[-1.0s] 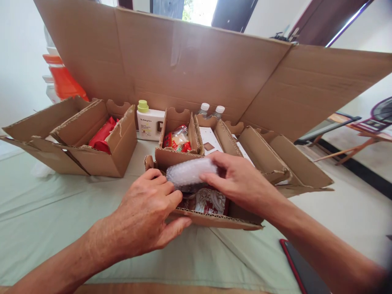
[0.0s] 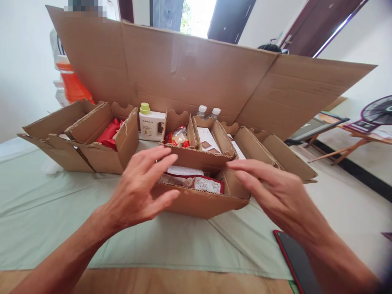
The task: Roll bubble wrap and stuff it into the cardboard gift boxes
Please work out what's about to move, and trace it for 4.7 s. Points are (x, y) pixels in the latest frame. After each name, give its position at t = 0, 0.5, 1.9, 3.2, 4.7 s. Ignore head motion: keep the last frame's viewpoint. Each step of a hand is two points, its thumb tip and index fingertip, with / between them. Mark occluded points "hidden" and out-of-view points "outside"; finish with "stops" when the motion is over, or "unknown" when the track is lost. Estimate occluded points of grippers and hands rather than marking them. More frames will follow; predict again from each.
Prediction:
cardboard box with red-and-white packets: (197, 186) (197, 188) (106, 192) (116, 136) (116, 136)
left hand: (171, 187)/(173, 160) (177, 207)/(167, 176) (111, 263)/(80, 235) (112, 214)/(115, 194) (69, 227)/(59, 201)
right hand: (238, 174)/(227, 172) (216, 214)/(217, 204) (150, 180)/(159, 161) (150, 184)/(147, 181) (197, 254)/(202, 209)

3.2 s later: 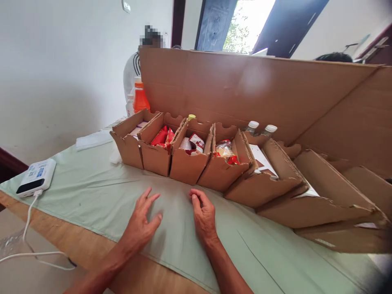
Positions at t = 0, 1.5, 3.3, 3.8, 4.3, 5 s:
cardboard box with red snack bags: (161, 145) (161, 145) hidden hidden (209, 191) (209, 191)
clear bubble wrap sheet: (115, 155) (115, 155) (114, 150) (97, 155) (145, 234) (204, 259)
left hand: (157, 213)/(161, 195) (131, 213)/(125, 189) (119, 156)/(115, 151) (91, 171)/(93, 171) (166, 270)/(172, 270) (153, 244)/(159, 241)
right hand: (194, 194)/(189, 191) (259, 293)/(258, 240) unknown

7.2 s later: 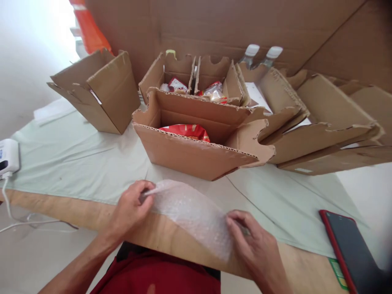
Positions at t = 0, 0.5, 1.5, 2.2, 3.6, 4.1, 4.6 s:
clear bubble wrap sheet: (191, 214) (132, 190) (123, 170) (117, 180) (144, 198) (179, 164) (214, 130)
left hand: (150, 191)/(152, 191) (120, 157)/(114, 138) (116, 189)/(116, 172) (114, 197)/(118, 186) (137, 198)/(133, 169) (161, 149)/(167, 139) (158, 154)/(159, 140)
right hand: (226, 218)/(223, 215) (154, 210)/(144, 204) (146, 195)/(134, 191) (138, 198)/(131, 194) (164, 207)/(161, 194) unknown

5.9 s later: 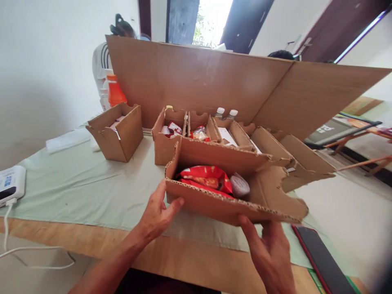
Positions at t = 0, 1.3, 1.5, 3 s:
cardboard box with red snack bags: (224, 186) (148, 165) (140, 162) (141, 130)
left hand: (178, 194)/(174, 182) (124, 168)/(129, 161) unknown
right hand: (233, 207)/(238, 209) (163, 195)/(163, 191) (152, 191)/(154, 187) (156, 175)/(152, 176)

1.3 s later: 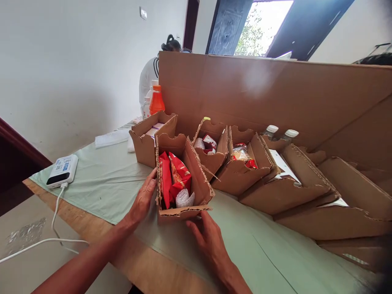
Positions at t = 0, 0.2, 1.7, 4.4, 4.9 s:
cardboard box with red snack bags: (179, 181) (170, 175) (175, 142) stops
cardboard box with purple-and-white tissue packs: (151, 136) (151, 136) (151, 136) hidden (197, 203)
right hand: (190, 220)/(189, 215) (178, 211)/(180, 206) (184, 192)/(178, 191) outside outside

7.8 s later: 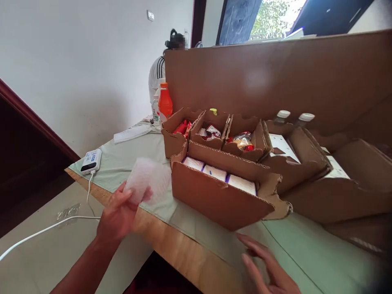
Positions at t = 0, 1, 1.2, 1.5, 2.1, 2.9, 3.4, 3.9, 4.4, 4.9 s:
cardboard box with purple-and-white tissue packs: (224, 188) (224, 188) (224, 188) (224, 188) (216, 178) (216, 170) stops
clear bubble wrap sheet: (149, 180) outside (234, 273) (230, 253) (215, 243) (226, 245) (221, 253) (224, 255) (250, 262) (233, 248)
left hand: (133, 189)/(137, 186) (202, 258)/(203, 266) (183, 233)/(186, 230) (177, 205)/(177, 200) (183, 189)/(179, 183) (188, 223)/(202, 210) (190, 251)/(197, 227) (177, 220)/(180, 209) (187, 221)/(191, 207) (222, 235)/(219, 222)
right hand: (241, 255)/(238, 238) outside/(314, 293) outside/(309, 288) (296, 276)/(311, 272) (230, 206)/(233, 203) (234, 236)/(226, 223) (268, 290)/(274, 258) (291, 280)/(294, 279) outside/(353, 293) (243, 264)/(245, 233)

